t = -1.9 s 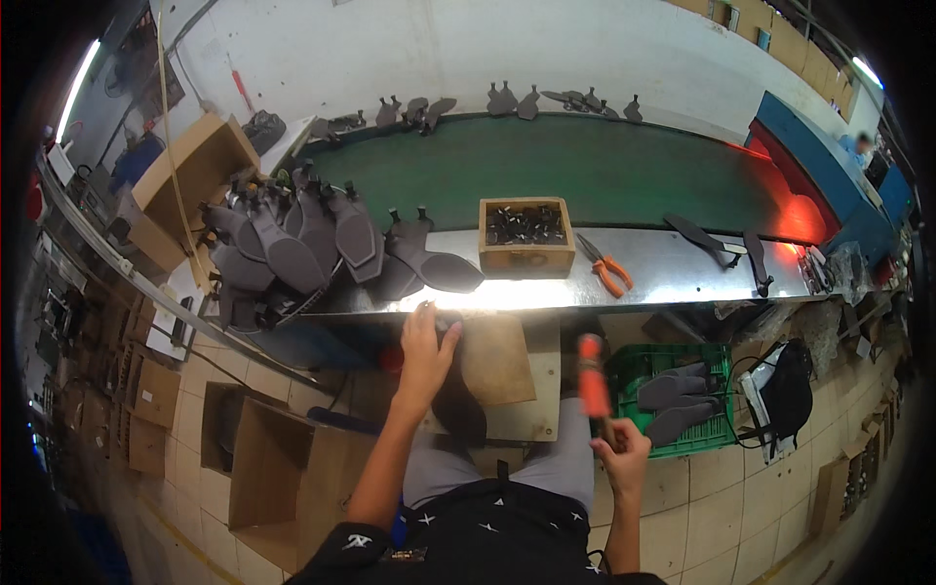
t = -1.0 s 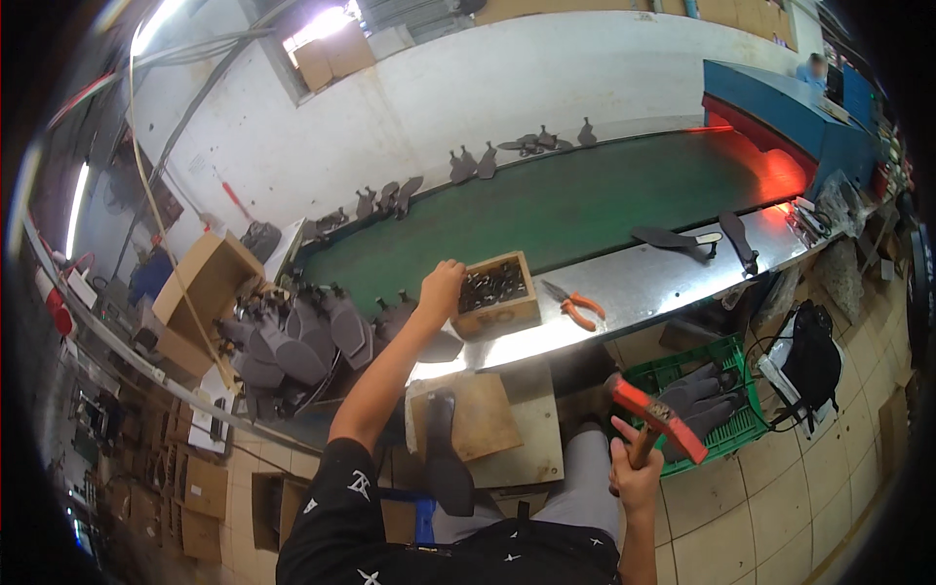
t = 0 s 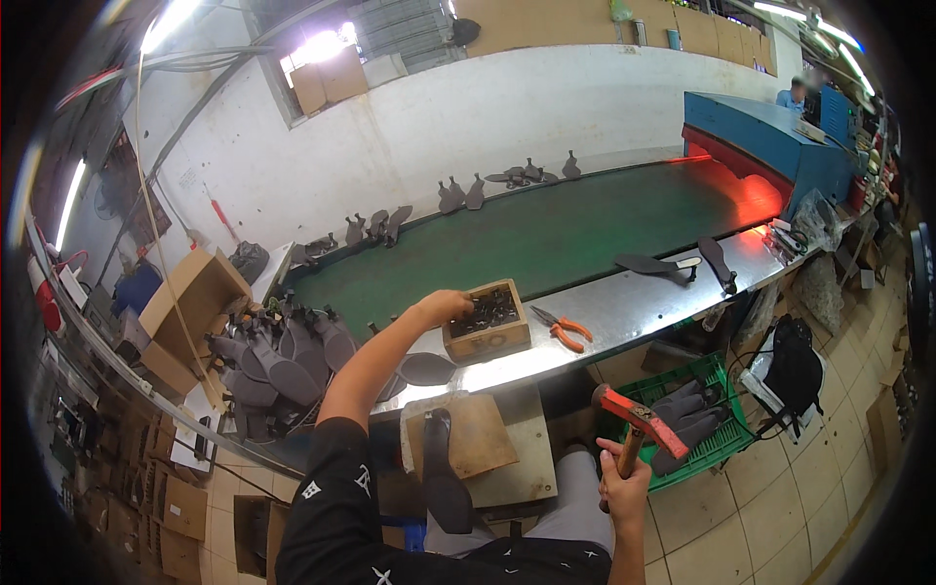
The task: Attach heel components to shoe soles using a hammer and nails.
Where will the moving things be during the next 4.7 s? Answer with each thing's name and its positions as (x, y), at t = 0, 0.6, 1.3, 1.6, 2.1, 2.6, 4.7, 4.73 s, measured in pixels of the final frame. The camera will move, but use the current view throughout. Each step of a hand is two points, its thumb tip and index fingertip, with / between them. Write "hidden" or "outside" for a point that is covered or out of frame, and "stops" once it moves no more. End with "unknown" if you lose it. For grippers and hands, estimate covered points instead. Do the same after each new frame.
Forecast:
red-headed hammer with wooden handle: (635, 434) (578, 389) (451, 375) (437, 401) (441, 392) (440, 418) (443, 443) (443, 443)
dark gray heeled shoe sole: (443, 475) (443, 475) (456, 479) (462, 478) (455, 479) (457, 481) (460, 558) (463, 558)
small black heel tip with pin: hidden (506, 435) (440, 413) (440, 421) (444, 422) (445, 420) (467, 504) (470, 503)
left hand: (460, 313)/(471, 309) (487, 445)/(469, 398) (452, 425)/(446, 413) (451, 428)/(443, 419) (449, 430)/(446, 416) (450, 433)/(444, 408) (471, 522)/(498, 517) (473, 524)/(499, 519)
right hand: (604, 454)/(600, 446) (513, 440)/(511, 418) (450, 410)/(449, 399) (446, 422)/(444, 412) (454, 435)/(454, 418) (463, 459)/(458, 424) (471, 493)/(453, 508) (473, 495)/(456, 508)

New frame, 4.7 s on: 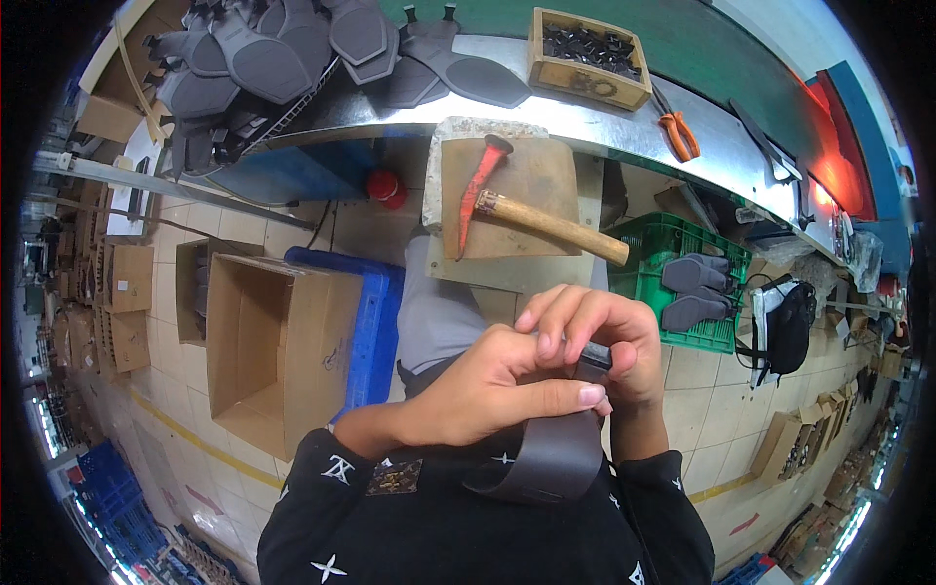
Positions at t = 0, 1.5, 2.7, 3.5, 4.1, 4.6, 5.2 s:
red-headed hammer with wooden handle: (512, 209) (512, 209) (512, 209) (682, 393) (686, 333) (709, 326) (794, 388)
dark gray heeled shoe sole: (556, 446) (453, 248) hidden (457, 64) stops
small black heel tip with pin: hidden hidden hidden hidden hidden (605, 51) (719, 364)
left hand: (593, 396)/(613, 384) (456, 58)/(484, 56) (546, 88)/outside (602, 94)/(605, 85) (549, 73)/(556, 65) (604, 56)/(605, 44) (692, 386)/(734, 354)
right hand: (638, 366)/(562, 355) (684, 241)/(681, 225) (524, 208)/(592, 139) (648, 377)/(643, 389) (660, 330)/(660, 347) (680, 320)/(684, 293) (713, 375)/(730, 331)

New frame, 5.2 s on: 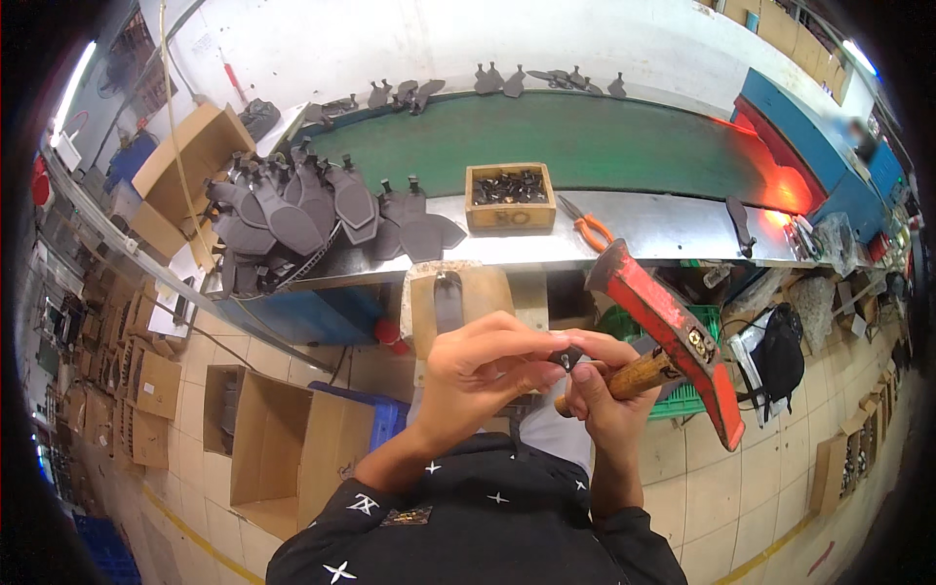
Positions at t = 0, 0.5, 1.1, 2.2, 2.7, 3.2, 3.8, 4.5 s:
red-headed hammer with wooden handle: (661, 355) (569, 274) (452, 275) (480, 271) (498, 280) (476, 329) stops
dark gray heeled shoe sole: (449, 303) (456, 351) (472, 357) (468, 355) (457, 397) (438, 417) (520, 351) (433, 228)
dark gray heeled shoe sole: (740, 224) (740, 224) (740, 224) (740, 224) (740, 224) (740, 224) (740, 224) (679, 208)
small black heel tip with pin: (567, 357) (516, 301) hidden (453, 291) (470, 335) (481, 378) hidden hidden
left hand: (548, 375)/(560, 339) (452, 278)/(443, 257) (459, 298)/(454, 284) (463, 313)/(417, 251) (466, 359)/(474, 339) (481, 395)/(503, 413) (505, 340)/(517, 337) (443, 239)/(429, 204)
right hand: (574, 369)/(578, 335) (528, 311)/(528, 302) (465, 291)/(460, 276) (492, 310)/(485, 272) (515, 305)/(505, 272) (490, 357)/(470, 387) (651, 295)/(621, 292) (681, 201)/(688, 201)

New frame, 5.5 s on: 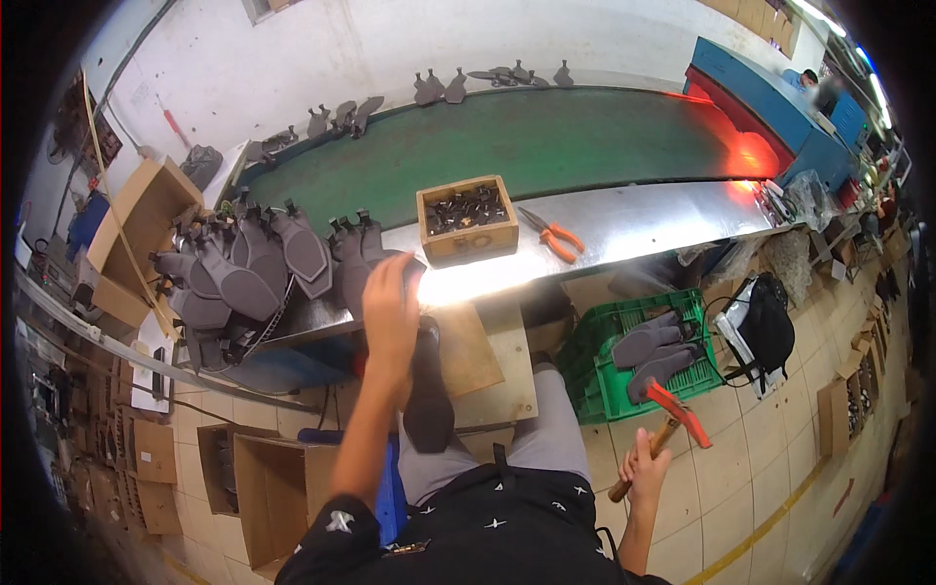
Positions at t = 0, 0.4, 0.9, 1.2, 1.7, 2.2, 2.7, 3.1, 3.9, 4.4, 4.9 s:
red-headed hammer with wooden handle: (670, 427) (656, 423) (635, 361) (703, 425) (674, 359) (585, 382) (536, 332) (448, 309) (411, 343) (440, 333) (450, 342)
dark gray heeled shoe sole: (427, 392) (427, 392) (427, 392) (427, 392) (427, 392) (427, 392) (427, 392) (440, 402) (441, 411) (439, 401) (439, 402)
small black heel tip with pin: hidden hidden hidden hidden (499, 248) (498, 411) (483, 353) (428, 334) stops
left hand: (422, 284)/(408, 254) (424, 212)/(421, 210) (458, 218)/(454, 210) (439, 219)/(438, 208) (496, 257)/(493, 244) (473, 434)/(482, 439) (411, 344)/(395, 306) (430, 345)/(422, 330) (426, 349)/(421, 335) (430, 348)/(425, 331) (436, 360)/(392, 308)
right hand: (641, 430)/(643, 447) (631, 428)/(634, 447) (600, 367)/(590, 370) (671, 412)/(660, 411) (626, 362)/(623, 343) (496, 432)/(489, 399) (494, 366)/(492, 352) (437, 334)/(435, 322) (439, 342)/(424, 328) (462, 370)/(454, 335) (465, 376)/(453, 344)

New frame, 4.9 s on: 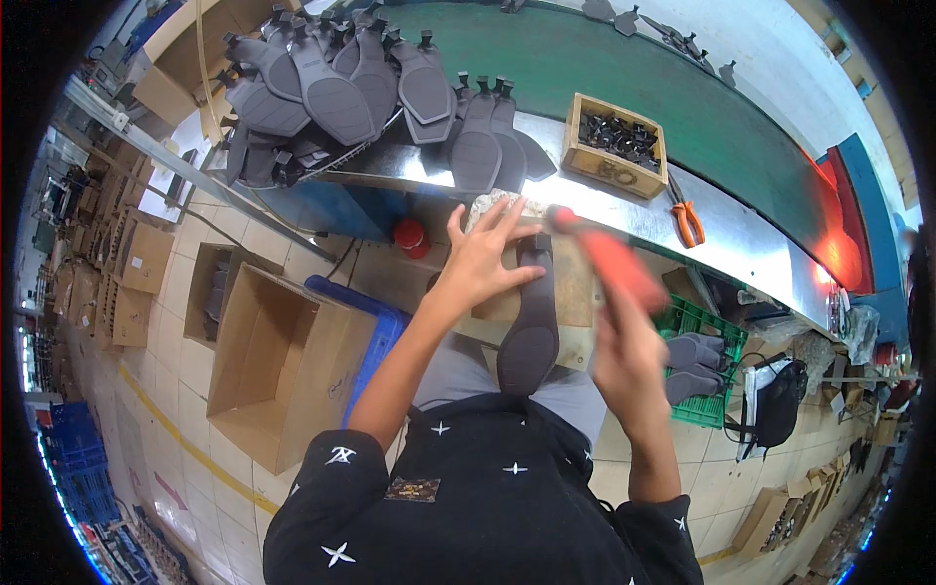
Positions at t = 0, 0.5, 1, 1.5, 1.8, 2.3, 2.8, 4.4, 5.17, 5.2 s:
red-headed hammer with wooden handle: (611, 275) (636, 256) (671, 176) (733, 216) (737, 226) (737, 226) (737, 226) hidden (597, 212) (651, 199)
dark gray heeled shoe sole: (531, 322) (528, 330) (609, 343) (768, 346) (799, 363) (803, 363) (792, 455) (538, 331) (533, 318) (534, 322)
small black heel tip with pin: (541, 241) (542, 255) (617, 265) (769, 248) (799, 262) (799, 258) (811, 299) hidden hidden hidden
left hand: (537, 273)/(524, 198) (537, 274)/(538, 251) (620, 286)/(594, 290) (785, 268)/(765, 274) (815, 282)/(793, 291) (809, 281)/(798, 331) (815, 334)/(790, 416) (500, 263)/(511, 234) (532, 297)/(524, 233) (528, 296)/(519, 232)
right hand: (600, 315)/(611, 277) (629, 307)/(637, 269) (674, 213)/(681, 182) (734, 240)/(739, 224) (819, 236)/(773, 227) (837, 226)/(791, 259) (868, 248)/(791, 299) (590, 347)/(585, 346) (621, 324)/(631, 317) (642, 311)/(652, 305)

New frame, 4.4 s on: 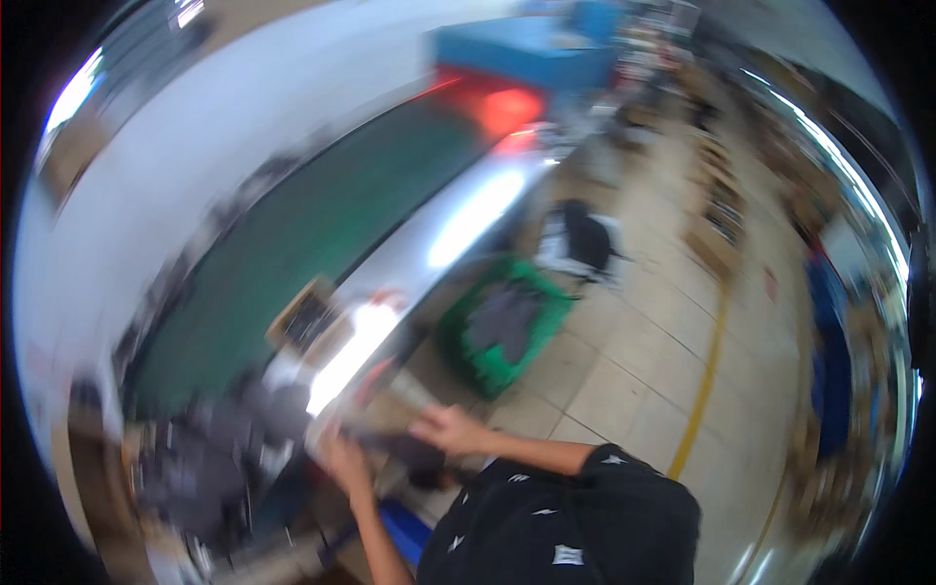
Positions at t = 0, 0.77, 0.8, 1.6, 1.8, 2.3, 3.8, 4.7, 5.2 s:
red-headed hammer with wooden handle: hidden (326, 420) (325, 407) (365, 349) (372, 261) (426, 231) (441, 241) stops
dark gray heeled shoe sole: (395, 448) (395, 434) (398, 435) (397, 433) (395, 438) (429, 511) (513, 439) (515, 411) (458, 352)
small black heel tip with pin: hidden hidden hidden hidden (351, 419) (367, 468) (485, 378) (491, 348) hidden
left hand: (352, 437)/(337, 422) (383, 429)/(342, 410) (381, 431)/(340, 412) (383, 425)/(351, 408) (361, 422)/(350, 419) (391, 487)/(394, 490) (516, 407)/(510, 367) (503, 362)/(523, 386) (409, 300)/(387, 268)
right hand: (414, 429)/(418, 425) (394, 425)/(395, 414) (384, 421)/(387, 410) (405, 382)/(408, 376) (400, 293)/(410, 293) (448, 242)/(450, 231) (495, 339)/(465, 387) (514, 317)/(474, 365) (481, 360)/(443, 340)

